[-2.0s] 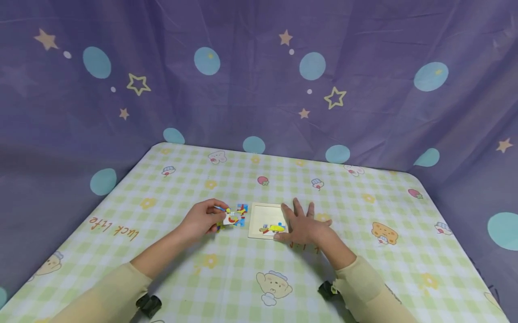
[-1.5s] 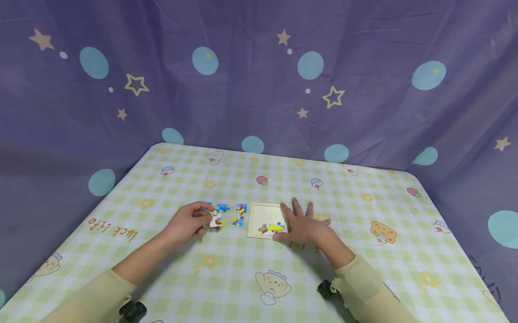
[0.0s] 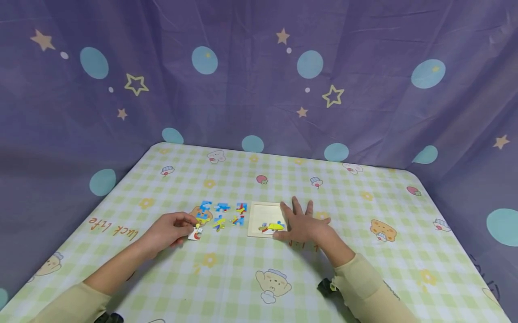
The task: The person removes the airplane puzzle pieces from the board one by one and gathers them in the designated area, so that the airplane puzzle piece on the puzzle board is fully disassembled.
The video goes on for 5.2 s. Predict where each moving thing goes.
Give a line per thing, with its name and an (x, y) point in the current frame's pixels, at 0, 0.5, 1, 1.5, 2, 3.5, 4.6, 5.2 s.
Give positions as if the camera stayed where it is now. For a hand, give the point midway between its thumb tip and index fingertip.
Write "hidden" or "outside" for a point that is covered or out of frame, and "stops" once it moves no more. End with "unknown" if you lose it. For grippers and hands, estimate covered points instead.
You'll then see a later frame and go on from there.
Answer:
left hand: (191, 226) (191, 224) (196, 221) (209, 219) (228, 219) (261, 223) stops

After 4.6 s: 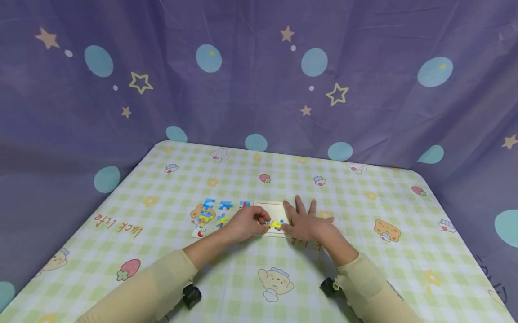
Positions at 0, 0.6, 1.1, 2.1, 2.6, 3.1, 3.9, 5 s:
yellow and red airplane puzzle piece: (271, 226) (271, 226) (270, 226) (247, 221) (235, 225) (226, 230) (220, 234) (221, 235)
left hand: (264, 226) (263, 223) (261, 222) (239, 219) (228, 220) (219, 225) (214, 229) (223, 218)

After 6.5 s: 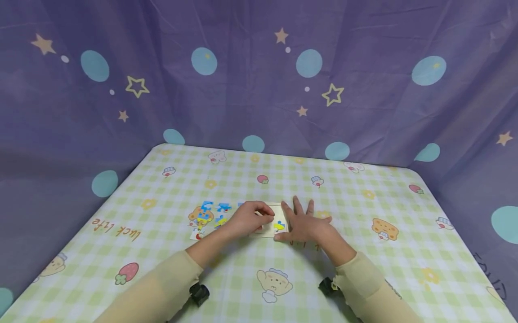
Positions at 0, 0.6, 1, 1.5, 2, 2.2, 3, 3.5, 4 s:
yellow, white and blue corner puzzle piece: (279, 227) (279, 227) (279, 227) (281, 226) (279, 224) (276, 224) (253, 226) (242, 230) hidden
left hand: (268, 217) (273, 225) (273, 227) (274, 224) (272, 221) (270, 221) (247, 222) (236, 226) unknown

